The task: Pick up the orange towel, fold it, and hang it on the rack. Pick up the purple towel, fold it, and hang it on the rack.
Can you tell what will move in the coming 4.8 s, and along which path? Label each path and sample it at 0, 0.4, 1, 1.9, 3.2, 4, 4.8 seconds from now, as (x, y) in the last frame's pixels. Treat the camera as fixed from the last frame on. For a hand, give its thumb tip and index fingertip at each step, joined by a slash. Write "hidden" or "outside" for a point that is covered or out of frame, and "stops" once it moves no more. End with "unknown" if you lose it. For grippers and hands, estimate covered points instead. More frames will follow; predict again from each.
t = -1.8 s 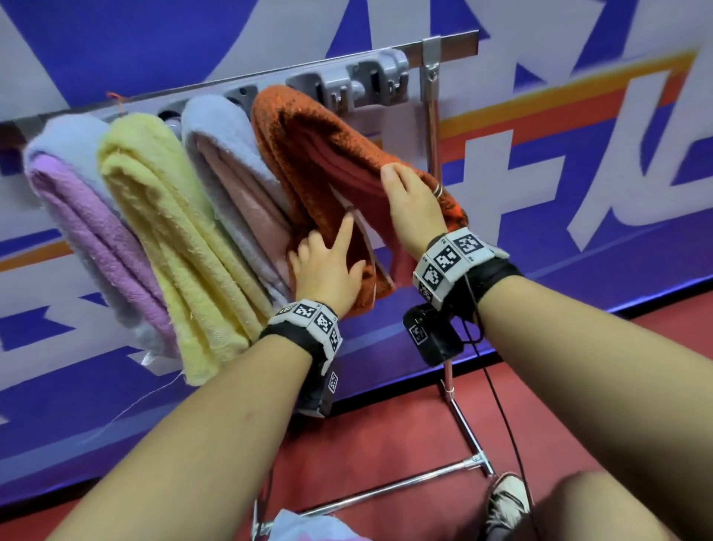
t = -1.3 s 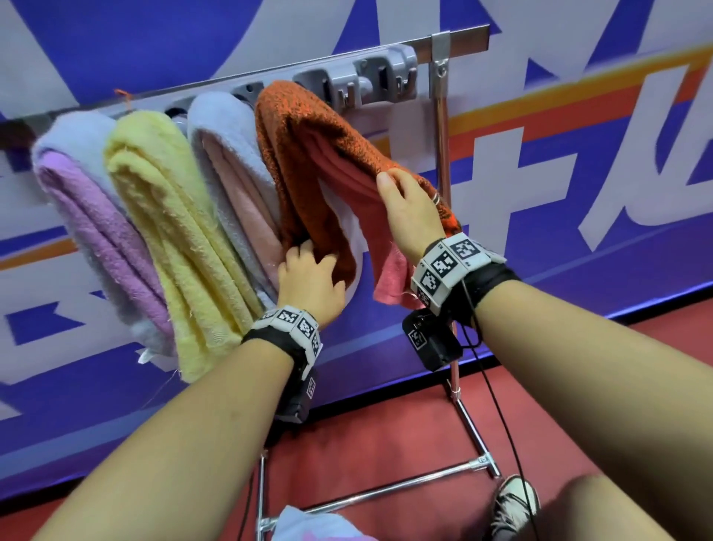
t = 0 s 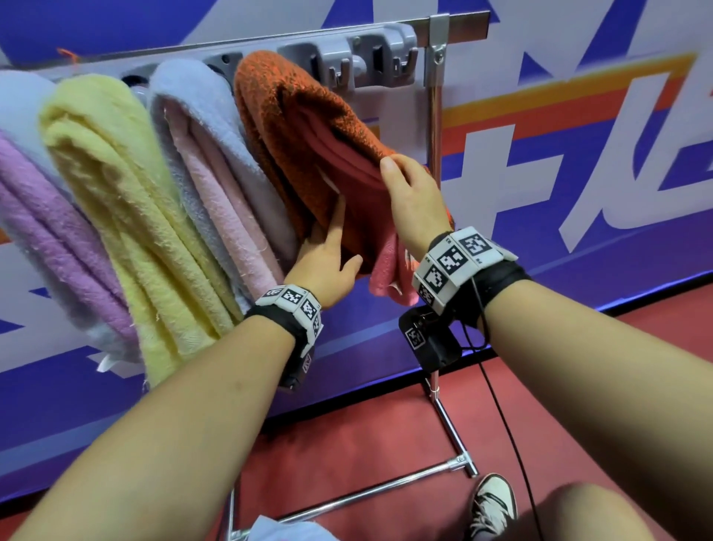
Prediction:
orange towel: (317, 145) (292, 159) (291, 181) (323, 181) (303, 242) stops
left hand: (358, 256)/(336, 194) (331, 276)/(318, 228) (325, 270)/(281, 217) (402, 272)/(369, 253) (229, 446)/(221, 407) (253, 521)/(249, 505) outside
right hand: (382, 155)/(379, 156) (343, 193)/(333, 195) (344, 229)/(329, 234) (387, 292)/(386, 251) (312, 411)/(311, 402) (316, 500)/(307, 506) outside

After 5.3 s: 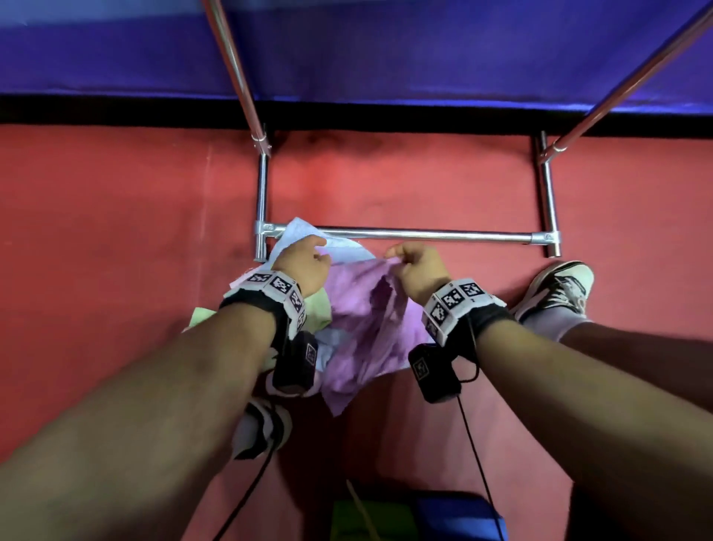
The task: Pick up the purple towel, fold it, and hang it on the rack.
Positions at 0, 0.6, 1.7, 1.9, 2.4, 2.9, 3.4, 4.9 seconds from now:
purple towel: (368, 323) (651, 227) hidden hidden hidden (635, 234) (458, 270) (435, 224)
left hand: (326, 256)/(324, 243) (686, 2)/outside unknown
right hand: (397, 266)/(384, 263) outside unknown

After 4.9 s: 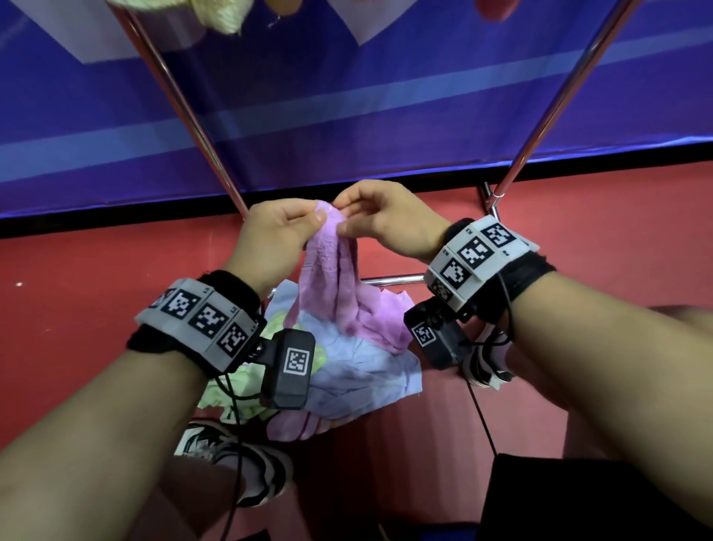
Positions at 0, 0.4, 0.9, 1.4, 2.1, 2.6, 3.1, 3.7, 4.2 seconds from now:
purple towel: (340, 284) (359, 283) (359, 257) (357, 288) (368, 267) (363, 272) (361, 282) (366, 269) (365, 284)
left hand: (329, 212)/(345, 213) (332, 228)/(333, 201) (303, 244)/(309, 236) (329, 233)/(329, 192) (333, 259)/(337, 216) (333, 233)/(337, 209) (341, 237)/(340, 204) (330, 230)/(339, 222) (341, 235)/(344, 209)
right hand: (339, 232)/(337, 213) (338, 217)/(341, 221) (419, 157)/(416, 162) (350, 231)/(351, 226) (379, 177)/(383, 180) (359, 220)/(363, 217) (351, 237)/(356, 236) (370, 203)/(374, 203) (350, 221)/(351, 222)

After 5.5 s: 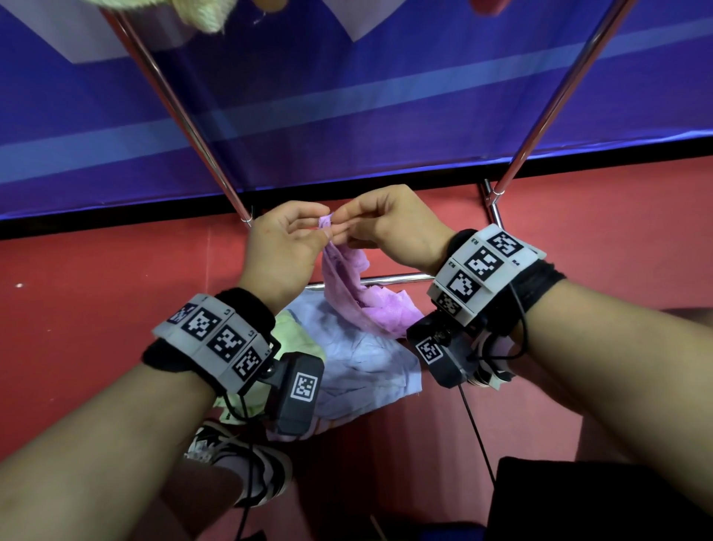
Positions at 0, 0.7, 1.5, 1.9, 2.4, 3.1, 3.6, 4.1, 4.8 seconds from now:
purple towel: (356, 288) (359, 282) (332, 253) (327, 253) (336, 250) (346, 215) hidden hidden hidden
left hand: (327, 231)/(330, 214) (318, 225)/(338, 210) (231, 189)/(242, 165) (219, 195)/(229, 171) (234, 191)/(243, 167) outside unknown
right hand: (352, 235)/(331, 226) (356, 245)/(332, 193) (366, 250)/(343, 218) (368, 219)/(351, 213) (391, 202)/(386, 204) outside unknown

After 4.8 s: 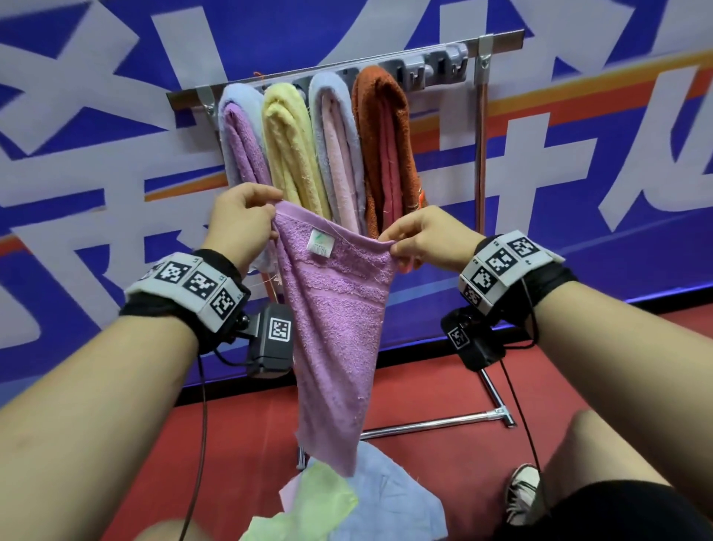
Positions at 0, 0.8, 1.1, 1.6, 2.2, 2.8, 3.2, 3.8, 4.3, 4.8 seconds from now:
purple towel: (334, 329) (339, 341) (338, 336) (363, 321) (397, 349) (370, 339) (376, 362) (353, 375) (365, 376) (375, 382)
left hand: (265, 209)/(284, 195) (266, 229)/(284, 219) (268, 229)/(285, 218) (288, 246)/(307, 240) (336, 302)/(369, 266) (325, 305)/(354, 264) (324, 291)/(332, 252) (341, 281)/(336, 244) (345, 277)/(335, 248) (347, 274)/(344, 262)
right hand: (396, 253)/(377, 252) (395, 253)/(383, 249) (387, 257)/(389, 260) (414, 225)/(412, 216) (410, 234)/(406, 237) (388, 248)/(385, 249) (369, 262)/(361, 261) (341, 278)/(337, 278) (357, 278)/(349, 273) (347, 273)/(349, 271)

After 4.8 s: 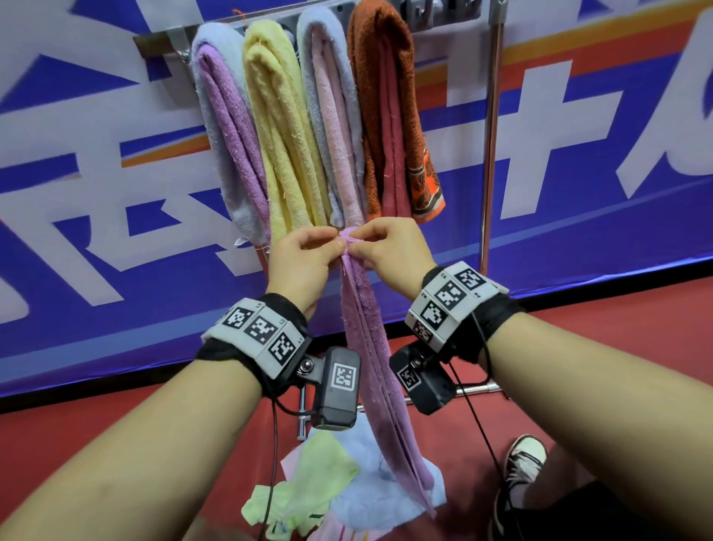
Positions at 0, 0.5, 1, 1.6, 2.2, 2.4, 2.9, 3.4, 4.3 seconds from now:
purple towel: (375, 363) (367, 346) (374, 349) (365, 331) (361, 317) (364, 310) (393, 265) (364, 231) (406, 272)
left hand: (344, 245)/(340, 231) (352, 246)/(354, 229) (350, 237)/(350, 221) (336, 206)/(329, 178) (299, 134)/(304, 80) (306, 132)/(299, 80) (345, 116)/(339, 63) (327, 102)/(321, 64) (376, 178)/(327, 104)
right hand: (344, 244)/(345, 241) (348, 237)/(348, 234) (353, 231)/(349, 229) (372, 211)/(350, 182) (354, 142)/(353, 129) (350, 125)/(349, 116) (384, 103)/(390, 85) (388, 139)/(395, 113) (396, 146)/(383, 115)

